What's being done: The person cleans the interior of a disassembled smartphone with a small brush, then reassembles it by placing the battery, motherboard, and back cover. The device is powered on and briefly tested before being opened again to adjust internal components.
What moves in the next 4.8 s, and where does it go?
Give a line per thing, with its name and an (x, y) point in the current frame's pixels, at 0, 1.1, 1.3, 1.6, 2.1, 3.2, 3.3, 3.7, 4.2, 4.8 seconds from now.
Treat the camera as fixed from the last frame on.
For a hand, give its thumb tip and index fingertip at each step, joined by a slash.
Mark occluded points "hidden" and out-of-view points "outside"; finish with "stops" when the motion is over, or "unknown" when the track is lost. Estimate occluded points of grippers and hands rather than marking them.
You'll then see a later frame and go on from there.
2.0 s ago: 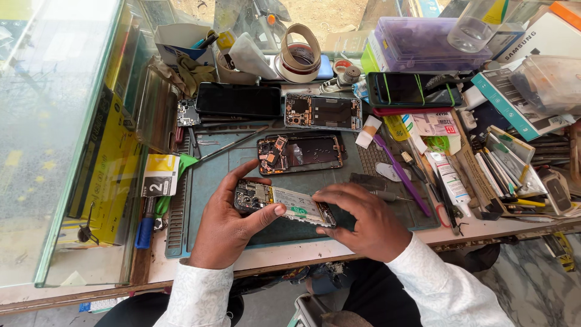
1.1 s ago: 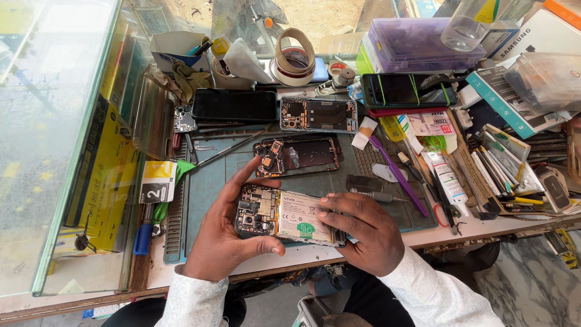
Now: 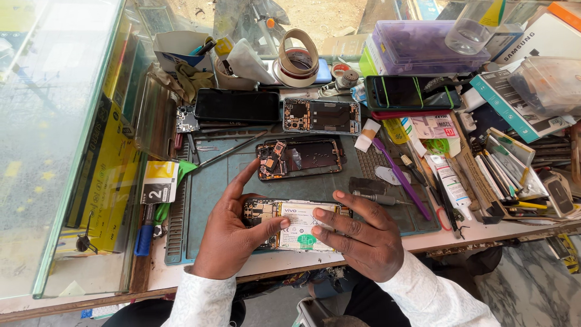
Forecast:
Vivo smartphone with exposed battery: (296, 225) (292, 216) (295, 216) (294, 216) (294, 214) (295, 205) (295, 204) (293, 199) (295, 203) (288, 202)
left hand: (289, 222)/(259, 159) (285, 216)/(258, 160) (291, 221)/(257, 160) (293, 220)/(258, 157) (291, 222)/(261, 164) (244, 193)/(242, 168) (243, 192)/(242, 168) (232, 189)/(235, 186) (240, 196)/(238, 193) (236, 198)/(234, 201)
right hand: (324, 238)/(313, 233) (324, 213)/(319, 197) (324, 212)/(321, 196) (324, 213)/(320, 197) (323, 215)/(321, 196) (326, 210)/(323, 193) (324, 209)/(322, 192) (322, 207)/(321, 190) (321, 212)/(319, 199) (319, 216)/(314, 207)

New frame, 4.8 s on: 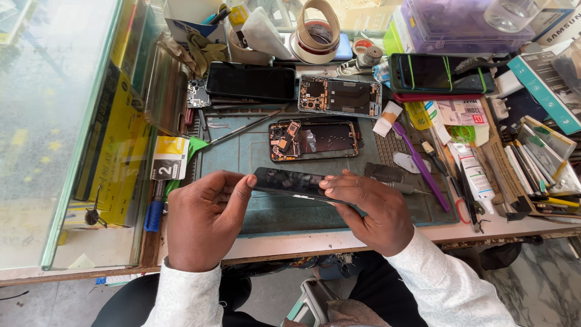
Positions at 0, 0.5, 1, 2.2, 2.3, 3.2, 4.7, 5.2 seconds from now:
Vivo smartphone with exposed battery: (304, 186) (298, 194) (295, 195) (298, 194) stops
left hand: (250, 179)/(247, 182) (260, 199)/(247, 183) (258, 211)/(246, 174) (269, 253)/(260, 220) (268, 257)/(260, 224) (282, 255)/(262, 234) (280, 152)/(272, 148) (281, 166)/(272, 164)
right hand: (334, 202)/(330, 193) (324, 222)/(321, 208) (333, 233)/(320, 222) (335, 225)/(336, 214) (335, 225)/(336, 214) (334, 223)/(336, 215) (353, 129)/(360, 126) (361, 124)/(370, 119)

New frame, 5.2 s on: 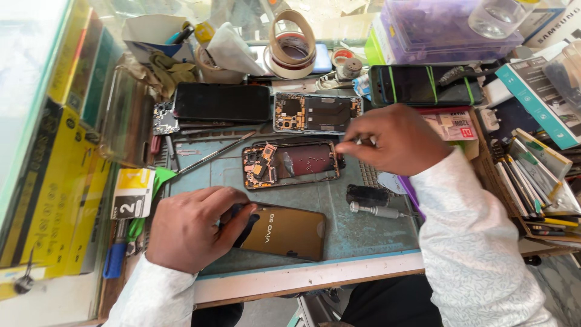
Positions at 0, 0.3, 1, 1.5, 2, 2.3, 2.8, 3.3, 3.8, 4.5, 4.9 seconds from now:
left hand: (252, 208)/(242, 207) (254, 212)/(247, 208) (259, 215)/(249, 211) (259, 217)/(249, 213) (259, 216)/(248, 213) (259, 215)/(249, 211) (241, 193)/(232, 183) (238, 204)/(240, 179) (233, 207)/(243, 179) (240, 214)/(251, 176) (220, 206)/(229, 169)
right hand: (340, 153)/(350, 146) (378, 167)/(383, 158) (378, 176)/(384, 170) (369, 157)/(375, 135) (371, 137)/(373, 135) (353, 163)/(356, 157) (350, 163)/(354, 157) (348, 171)/(350, 168) (347, 170)/(349, 167) (352, 164)/(353, 163) (350, 161)/(355, 158)

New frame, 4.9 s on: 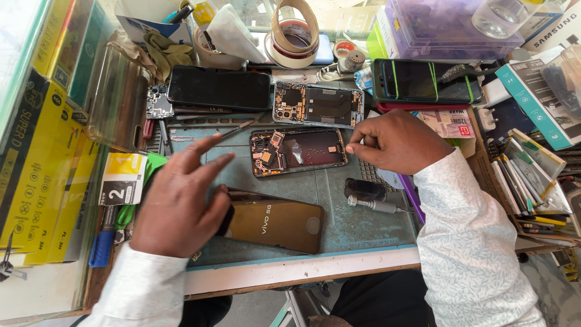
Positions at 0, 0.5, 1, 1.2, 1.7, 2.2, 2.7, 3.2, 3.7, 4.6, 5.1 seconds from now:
small flat black piece: (365, 189) (365, 189) (365, 189) (365, 189) (365, 189) (366, 189) (370, 163) stops
left hand: (219, 191)/(229, 153) (223, 206)/(210, 164) (230, 254)/(229, 182) (233, 252)/(231, 181) (237, 247)/(238, 180) stops
right hand: (351, 152)/(355, 150) (346, 148)/(347, 145) (344, 148)/(344, 145) (342, 149)/(344, 146) (344, 160)/(352, 156) (357, 191)/(374, 171) (366, 158)/(388, 147) (370, 152)/(374, 139) (379, 136)/(391, 135) (362, 146)/(372, 142) (356, 148)/(372, 145)

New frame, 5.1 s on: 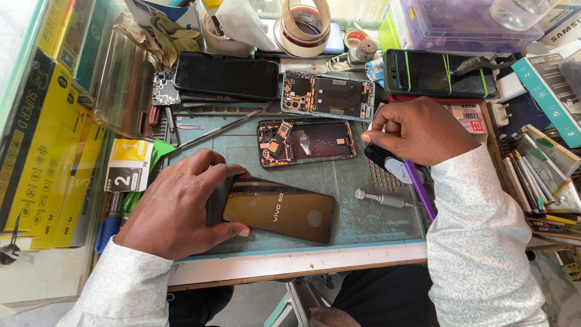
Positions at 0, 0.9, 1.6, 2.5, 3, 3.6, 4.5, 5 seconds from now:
small silver screwdriver: (387, 199) (387, 199) (387, 199) (387, 199) (387, 199) (387, 211) hidden hidden
right hand: (364, 141)/(381, 138) (365, 141)/(380, 139) (363, 143)/(379, 139) (364, 147)/(379, 142) (362, 183)/(368, 173) (359, 204)/(357, 192) (310, 194)/(283, 183) (314, 190)/(296, 185)

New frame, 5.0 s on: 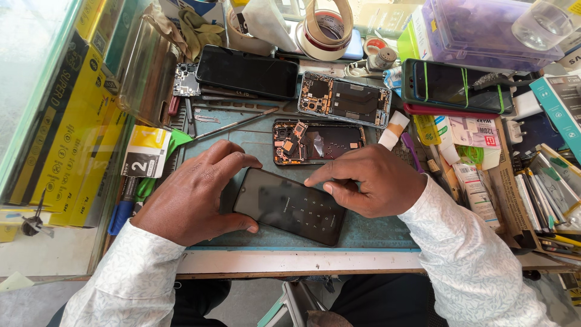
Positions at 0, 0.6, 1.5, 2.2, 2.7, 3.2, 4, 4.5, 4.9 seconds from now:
Vivo smartphone with exposed battery: (290, 206) (287, 207) (292, 206) (301, 190) (301, 185) (301, 198) stops
left hand: (253, 234)/(260, 164) (251, 234)/(260, 164) (260, 238)/(260, 163) (254, 187)/(252, 172) (255, 201)/(255, 181) (253, 232)/(259, 202) (249, 232)/(263, 199) (276, 237)/(277, 180) (282, 242)/(280, 183)
right hand: (330, 190)/(313, 183) (331, 209)/(334, 201) (318, 209)/(326, 202) (327, 200)/(331, 185) (329, 200)/(331, 186) (328, 228)/(321, 195) (330, 230)/(317, 200) (330, 236)/(327, 203) (327, 240)/(331, 204)

